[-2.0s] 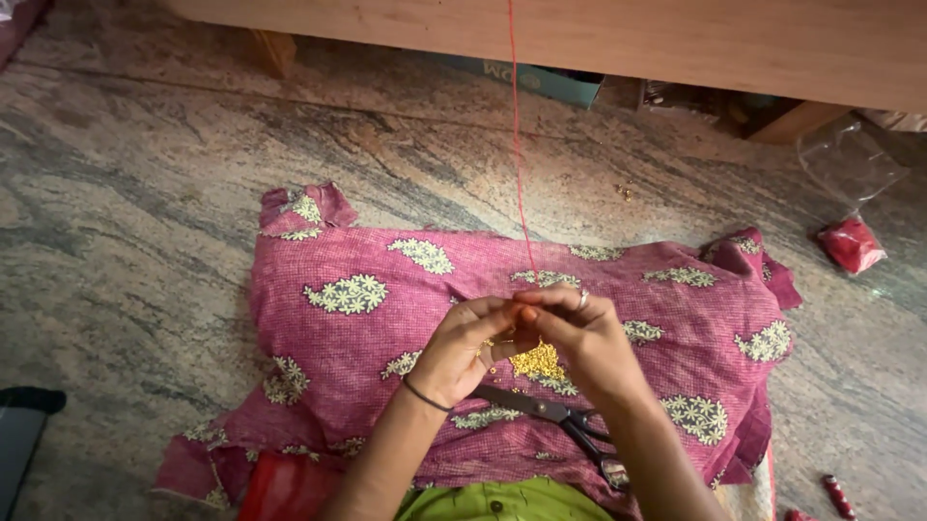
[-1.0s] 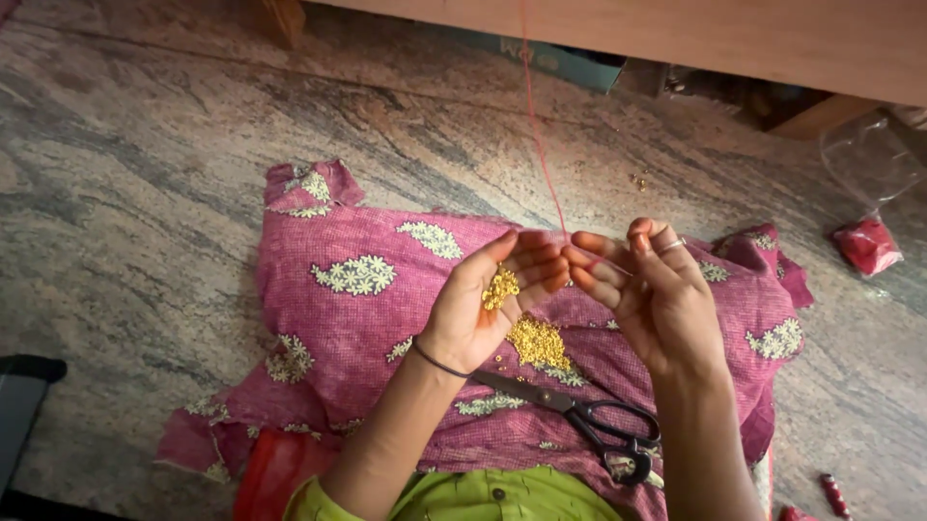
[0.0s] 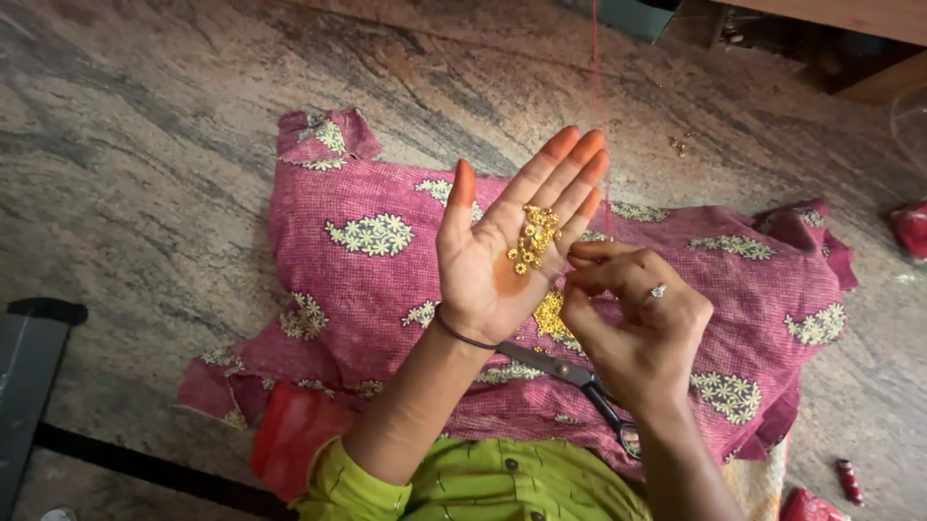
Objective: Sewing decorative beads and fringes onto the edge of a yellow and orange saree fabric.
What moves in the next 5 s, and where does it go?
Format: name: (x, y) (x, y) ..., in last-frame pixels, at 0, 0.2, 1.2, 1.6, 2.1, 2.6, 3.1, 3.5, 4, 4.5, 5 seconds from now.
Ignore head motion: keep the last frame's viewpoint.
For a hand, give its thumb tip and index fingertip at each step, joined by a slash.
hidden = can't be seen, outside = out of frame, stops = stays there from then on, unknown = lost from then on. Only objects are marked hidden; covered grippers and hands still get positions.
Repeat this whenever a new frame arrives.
needle with red thread: (607, 210) (600, 206) (599, 102) (612, 135) (595, 115) (599, 117) (591, 152) (610, 95) (602, 94) (606, 80) (634, 166)
handful of gold beads: (533, 237) (532, 236) (537, 235) (537, 241) (538, 242) (538, 241) (515, 275) hidden hidden hidden hidden
left hand: (458, 154)/(573, 131) (456, 157)/(569, 130) (462, 157)/(578, 130) (466, 162)/(579, 138) (470, 166)/(580, 142) (472, 167)/(580, 147) (526, 235)/(550, 244) (560, 279)/(572, 257) (574, 254)/(582, 234) (564, 238)/(567, 230) (597, 184)/(599, 176)
right hand: (573, 282)/(575, 280) (566, 282)/(568, 275) (558, 280)/(557, 270) (555, 282)/(554, 272) (559, 280)/(560, 275) (552, 279)/(552, 267) (584, 256)/(585, 248) (609, 243)/(606, 238) (575, 250)/(576, 246) (580, 239)/(577, 220) (747, 120)/(730, 119)

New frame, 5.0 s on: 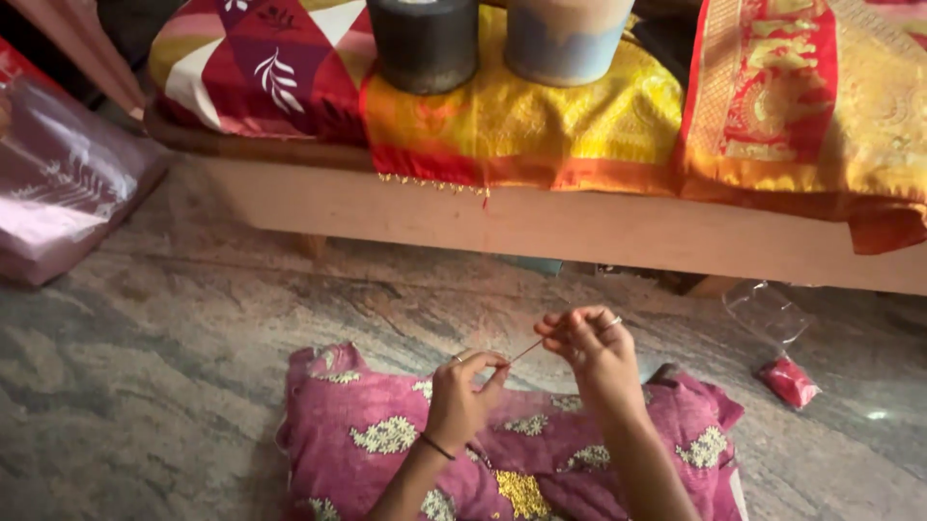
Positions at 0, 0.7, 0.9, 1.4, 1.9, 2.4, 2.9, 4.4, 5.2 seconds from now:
needle with red thread: (524, 352) (600, 272) (554, 281) (489, 214) (489, 229) (473, 211) (476, 228) (486, 237) (487, 240)
yellow and orange saree: (579, 123) (579, 123) (579, 123) (570, 121) (547, 107) (545, 115) (540, 137) (553, 143) (558, 144)
left hand: (505, 367)/(505, 361) (483, 237)/(479, 234) (462, 194)/(470, 204) (461, 178)/(466, 184) (446, 170)/(446, 166) (443, 171)/(447, 171) (441, 177)/(444, 176) (491, 190)/(484, 176) (490, 194)/(464, 171)
right hand: (578, 316)/(569, 317) (664, 244)/(668, 235) (609, 230)/(608, 217) (507, 220)/(506, 209) (500, 204)/(500, 190) (497, 199)/(498, 188) (495, 207)/(497, 195) (504, 207)/(506, 201) (504, 214)/(505, 204)

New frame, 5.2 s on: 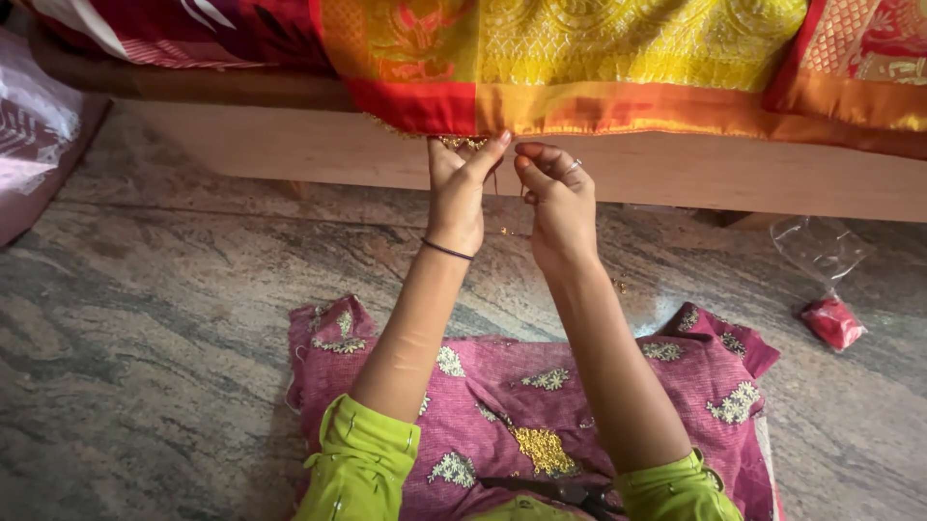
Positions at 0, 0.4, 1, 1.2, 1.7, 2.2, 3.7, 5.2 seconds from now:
needle with red thread: (501, 195) (510, 210) (500, 183) (498, 180) (506, 172) (511, 201) (516, 180) hidden
yellow and orange saree: (594, 64) (592, 62) (595, 64) (595, 63) (570, 55) (588, 63) (597, 81) (607, 71)
left hand: (505, 137)/(471, 108) (506, 136)/(469, 100) (464, 123)/(470, 118) (461, 122)/(465, 117) (500, 141)/(476, 110) (504, 140)/(476, 110) (503, 140)/(511, 139) (505, 142)/(512, 138)
right hand: (522, 162)/(523, 149) (521, 167)/(523, 152) (525, 161)/(528, 147) (525, 161)/(527, 149) (515, 163)/(515, 150) (520, 169)/(524, 160) (530, 158)/(542, 148) unknown

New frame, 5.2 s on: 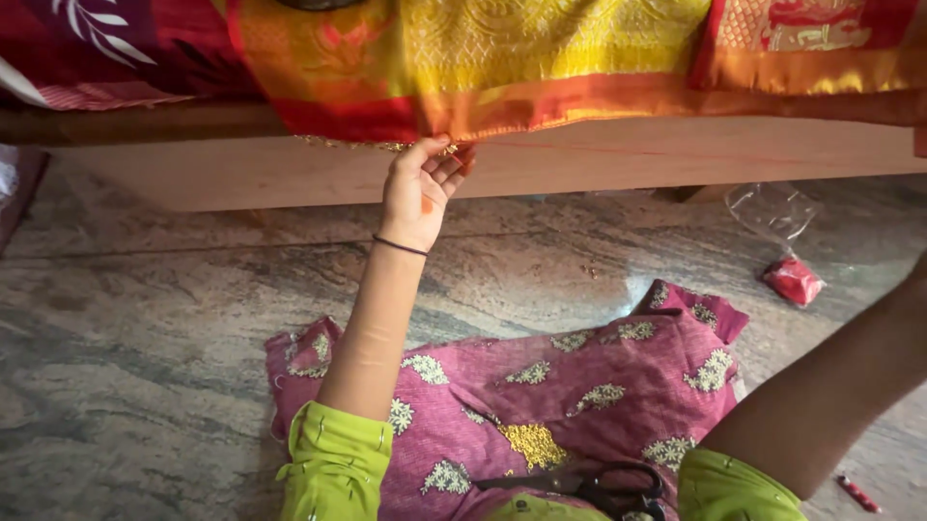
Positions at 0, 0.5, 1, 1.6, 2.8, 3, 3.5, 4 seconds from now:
needle with red thread: hidden (607, 211) (483, 168) (501, 180) (493, 181) (498, 182) (496, 179) (492, 192)
left hand: (436, 143)/(443, 139) (436, 141)/(452, 138) (450, 166)/(459, 158) (455, 169)/(463, 152) (455, 180)/(461, 162) (455, 180)/(462, 160) (460, 180)/(468, 160) (457, 188)/(464, 168)

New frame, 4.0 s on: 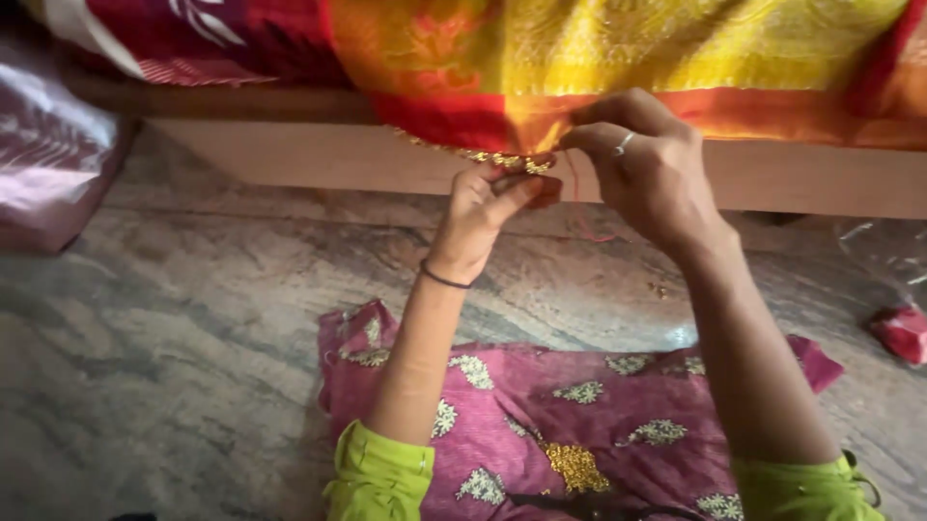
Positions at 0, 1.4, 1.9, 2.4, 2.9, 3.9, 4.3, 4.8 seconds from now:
needle with red thread: (577, 195) (548, 166) (665, 212) (588, 228) (589, 219) (582, 170) (568, 182) (577, 242)
yellow and orange saree: (616, 61) (611, 73) (606, 89) (623, 47) stops
left hand: (534, 184)/(545, 162) (531, 179)/(539, 167) (526, 170)/(530, 163) (431, 184)/(424, 148) (424, 203)/(417, 181) (512, 181)/(505, 160) (559, 157)/(563, 157) (561, 162)/(561, 164)
right hand: (590, 140)/(568, 136) (563, 178)/(545, 160) (842, 290)/(824, 277) (720, 350)/(716, 354) (685, 335)/(676, 339) (595, 161)/(589, 139) (580, 198)/(565, 196) (772, 329)/(716, 302)

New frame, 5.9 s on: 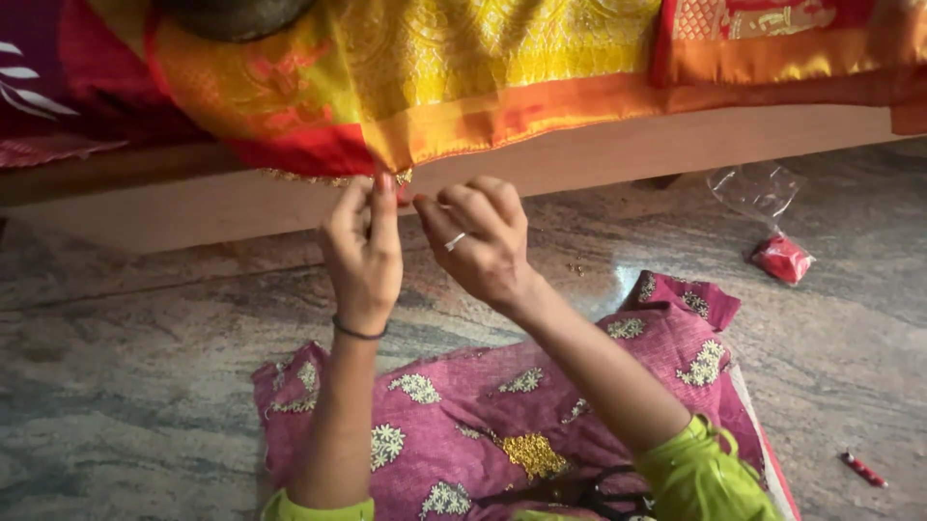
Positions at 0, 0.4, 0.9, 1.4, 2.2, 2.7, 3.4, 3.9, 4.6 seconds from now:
needle with red thread: (408, 210) (411, 179) (430, 163) (419, 168) (428, 174) (429, 183) (433, 184) stops
yellow and orange saree: (456, 80) (463, 81) (467, 86) (468, 93) (461, 108) stops
left hand: (382, 180)/(396, 209) (397, 161)/(396, 189) (422, 172)/(415, 165) (408, 159)/(414, 164) (407, 186)/(412, 194) (410, 196)/(412, 207) (426, 172)/(433, 177) (422, 177)/(423, 178) (423, 183)/(422, 190)
right hand: (428, 200)/(425, 191) (424, 213)/(409, 190) (437, 154)/(434, 161) (431, 169)/(428, 155) (457, 171)/(448, 175) (464, 174)/(454, 180) (453, 179)/(442, 181) (456, 177)/(447, 180) (457, 181)/(460, 175)

